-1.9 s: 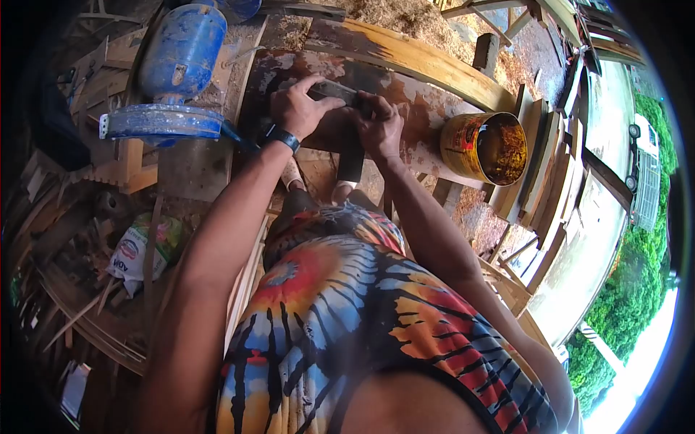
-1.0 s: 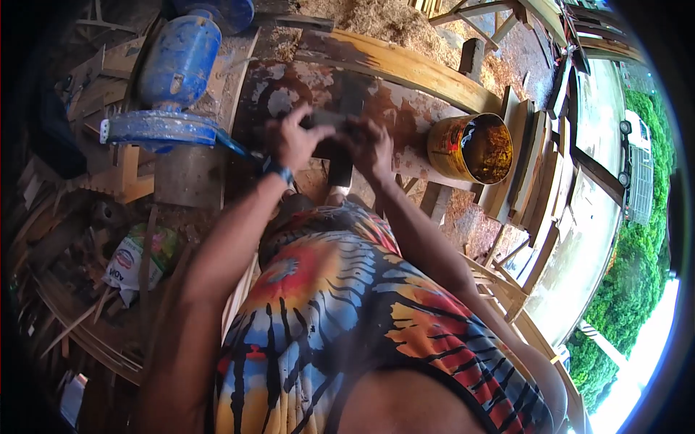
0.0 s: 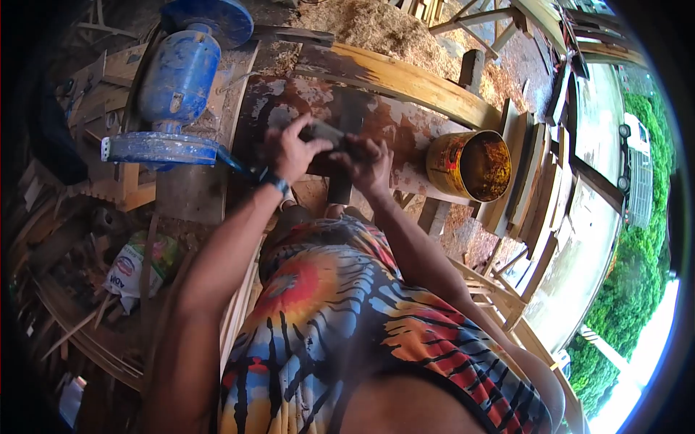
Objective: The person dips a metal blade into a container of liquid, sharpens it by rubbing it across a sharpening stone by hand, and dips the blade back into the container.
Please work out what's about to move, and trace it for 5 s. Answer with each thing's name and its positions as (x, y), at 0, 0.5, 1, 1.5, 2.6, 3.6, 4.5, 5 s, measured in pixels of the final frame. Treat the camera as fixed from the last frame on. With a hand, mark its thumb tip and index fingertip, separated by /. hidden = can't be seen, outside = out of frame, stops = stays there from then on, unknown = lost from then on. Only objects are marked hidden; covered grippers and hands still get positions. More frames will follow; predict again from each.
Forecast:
flat metal blade: (328, 133) (327, 117) (329, 141) (331, 152) (336, 148) (346, 135) (353, 114) (357, 140)
left hand: (330, 143)/(311, 122) (325, 128)/(312, 105) (327, 153)/(312, 127) (333, 164)/(318, 133) (338, 159)/(317, 138) (349, 144)/(327, 136) (345, 120)/(335, 105) (340, 148)/(336, 134)
right hand: (334, 155)/(348, 137) (333, 145)/(350, 129) (332, 166)/(348, 150) (333, 177)/(349, 161) (341, 167)/(356, 149) (356, 151)/(358, 133) (361, 132)/(376, 114) (358, 158)/(374, 136)

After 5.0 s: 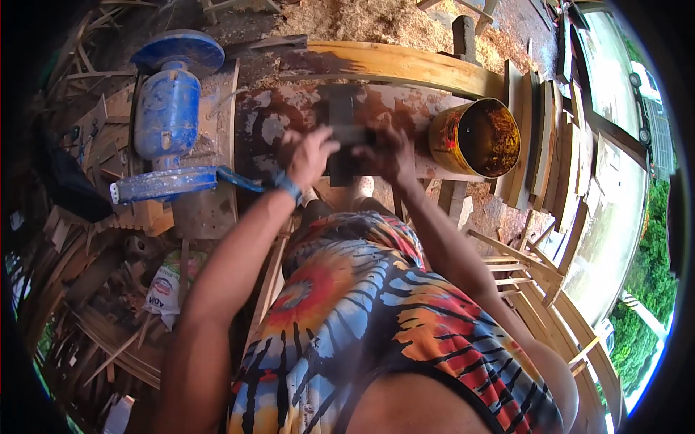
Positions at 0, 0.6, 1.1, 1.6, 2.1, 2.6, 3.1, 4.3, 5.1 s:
flat metal blade: (350, 135) (356, 127) (362, 109) (360, 126) (349, 151) (338, 139) (327, 117) (315, 117) (332, 116)
left hand: (334, 147)/(328, 133) (342, 139)/(341, 123) (348, 117)/(349, 106) (342, 134)/(343, 122) (328, 157)/(327, 142) (330, 148)/(314, 132) (326, 125)/(305, 110) (317, 122)/(292, 111) (329, 124)/(317, 113)
right hand: (354, 153)/(368, 127) (362, 141)/(378, 119) (365, 125)/(381, 110) (369, 139)/(381, 122) (359, 163)/(368, 143) (346, 152)/(359, 131) (334, 132)/(347, 112) (325, 129)/(336, 111) (341, 133)/(351, 113)

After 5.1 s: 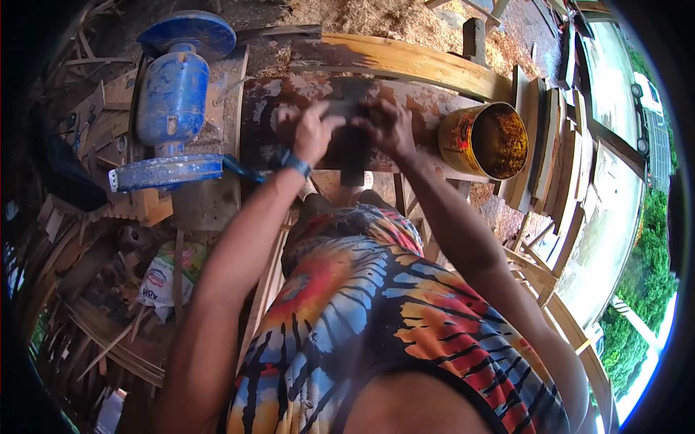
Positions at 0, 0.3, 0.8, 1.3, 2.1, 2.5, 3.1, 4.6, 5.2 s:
flat metal blade: (344, 109) (350, 145) (355, 114) (361, 107) (370, 105) (372, 103) (368, 145) (344, 110) (335, 133)
left hand: (342, 116)/(329, 105) (344, 158)/(333, 143) (348, 129)/(334, 116) (355, 115)/(346, 101) (367, 118)/(361, 107) (364, 121)/(355, 107) (354, 156)/(348, 142) (346, 121)/(324, 101) (340, 145)/(316, 122)
right hand: (353, 126)/(363, 107) (358, 160)/(368, 138) (362, 134)/(376, 107) (366, 125)/(382, 101) (375, 121)/(389, 100) (375, 122)/(390, 100) (371, 151)/(386, 133) (350, 126)/(363, 108) (344, 152)/(356, 133)

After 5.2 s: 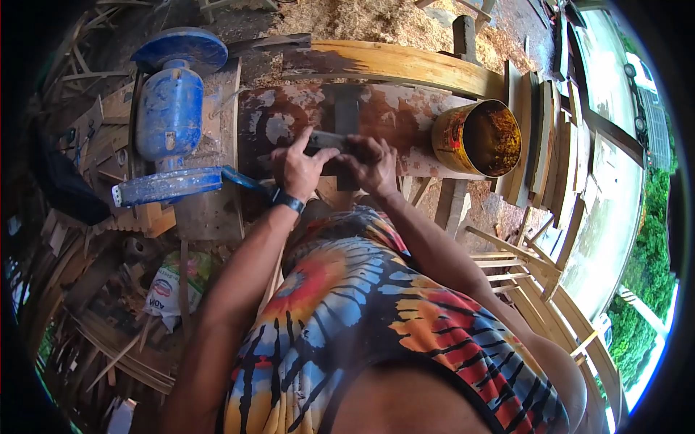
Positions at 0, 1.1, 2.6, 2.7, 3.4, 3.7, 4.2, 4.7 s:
flat metal blade: (329, 140) (325, 139) (339, 112) (341, 141) (348, 110) (351, 125) (358, 108) (353, 116)
left hand: (335, 151)/(310, 130) (328, 148)/(304, 134) (341, 121)/(322, 106) (338, 156)/(321, 138) (342, 122)/(327, 110) (352, 136)/(341, 125) (352, 123)/(340, 112) (342, 130)/(332, 119)
right hand: (339, 158)/(350, 139) (334, 157)/(346, 137) (350, 124)/(358, 105) (353, 154)/(361, 133) (361, 133)/(366, 111) (364, 142)/(373, 119) (360, 125)/(371, 102) (362, 132)/(373, 110)

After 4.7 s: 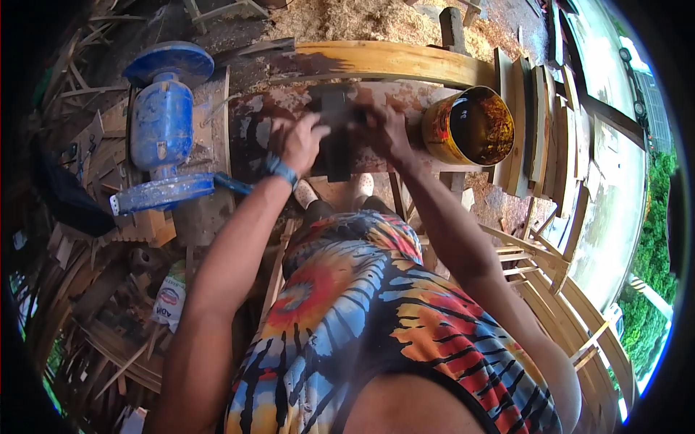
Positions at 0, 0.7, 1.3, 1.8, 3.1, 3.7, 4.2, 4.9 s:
flat metal blade: (339, 115) (325, 109) (320, 133) (315, 109) (364, 191) (358, 183) (359, 168) (372, 170)
left hand: (328, 129)/(319, 119) (322, 117)/(307, 110) (318, 145)/(299, 130) (299, 125)/(293, 103) (357, 183)/(351, 180) (352, 159)/(339, 172) (352, 142)/(338, 162) (368, 142)/(362, 150)
right hand: (348, 130)/(359, 107) (337, 121)/(342, 103) (334, 142)/(339, 123) (322, 120)/(330, 99) (350, 214)/(338, 193) (345, 208)/(337, 196) (347, 196)/(337, 181) (357, 199)/(351, 186)

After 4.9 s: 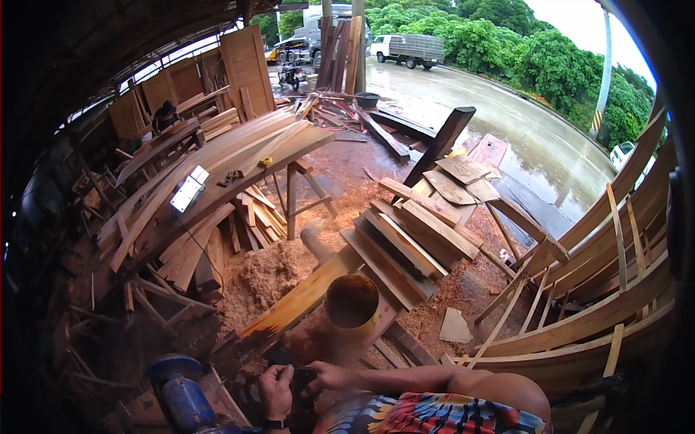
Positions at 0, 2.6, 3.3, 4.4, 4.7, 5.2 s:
flat metal blade: (303, 376) (358, 363) (361, 351) (395, 289) hidden hidden
left hand: (290, 366)/(293, 371) (328, 345)/(334, 346) (317, 345)/(314, 354) (349, 292)/(348, 303) (324, 281)/(341, 299) (331, 305)/(340, 309)
right hand: (304, 394)/(300, 390) (341, 380)/(343, 373) (363, 350)/(362, 339) (395, 299)/(394, 281) (352, 302)/(349, 299) (334, 312)/(330, 312)

